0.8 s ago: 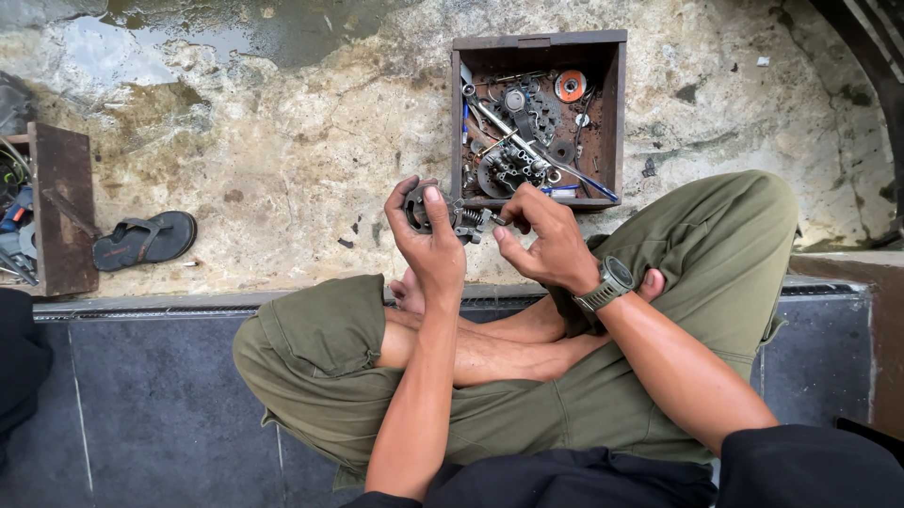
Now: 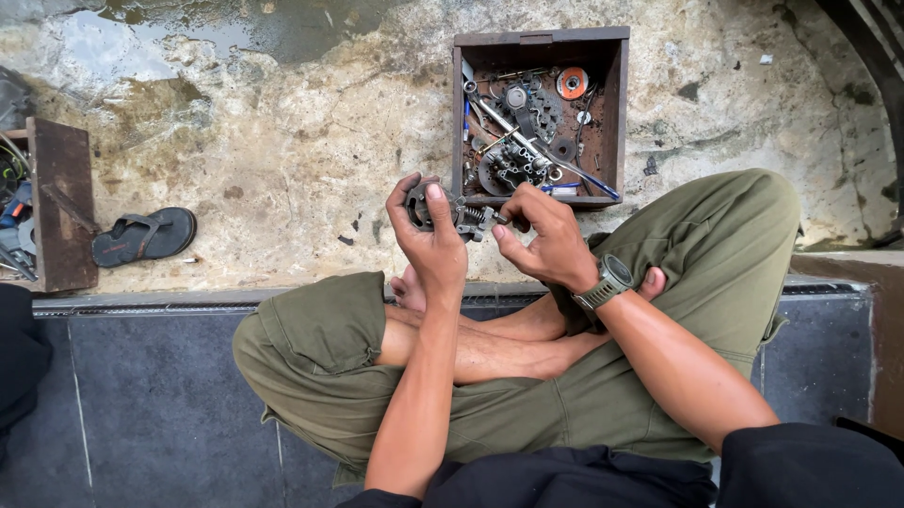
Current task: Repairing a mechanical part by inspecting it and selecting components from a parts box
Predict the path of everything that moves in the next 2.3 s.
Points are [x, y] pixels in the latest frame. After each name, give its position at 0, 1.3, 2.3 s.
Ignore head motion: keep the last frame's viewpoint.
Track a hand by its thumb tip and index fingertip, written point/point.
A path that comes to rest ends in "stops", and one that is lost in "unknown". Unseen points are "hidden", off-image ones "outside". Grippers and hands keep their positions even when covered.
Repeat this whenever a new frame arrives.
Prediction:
dark metal mechanical part with spring: [453, 216] [454, 229] [458, 310]
left hand: [433, 192]/[415, 180] [430, 205]/[412, 192] [438, 279]/[410, 260]
right hand: [493, 223]/[501, 220] [505, 235]/[503, 245] [519, 322]/[518, 317]

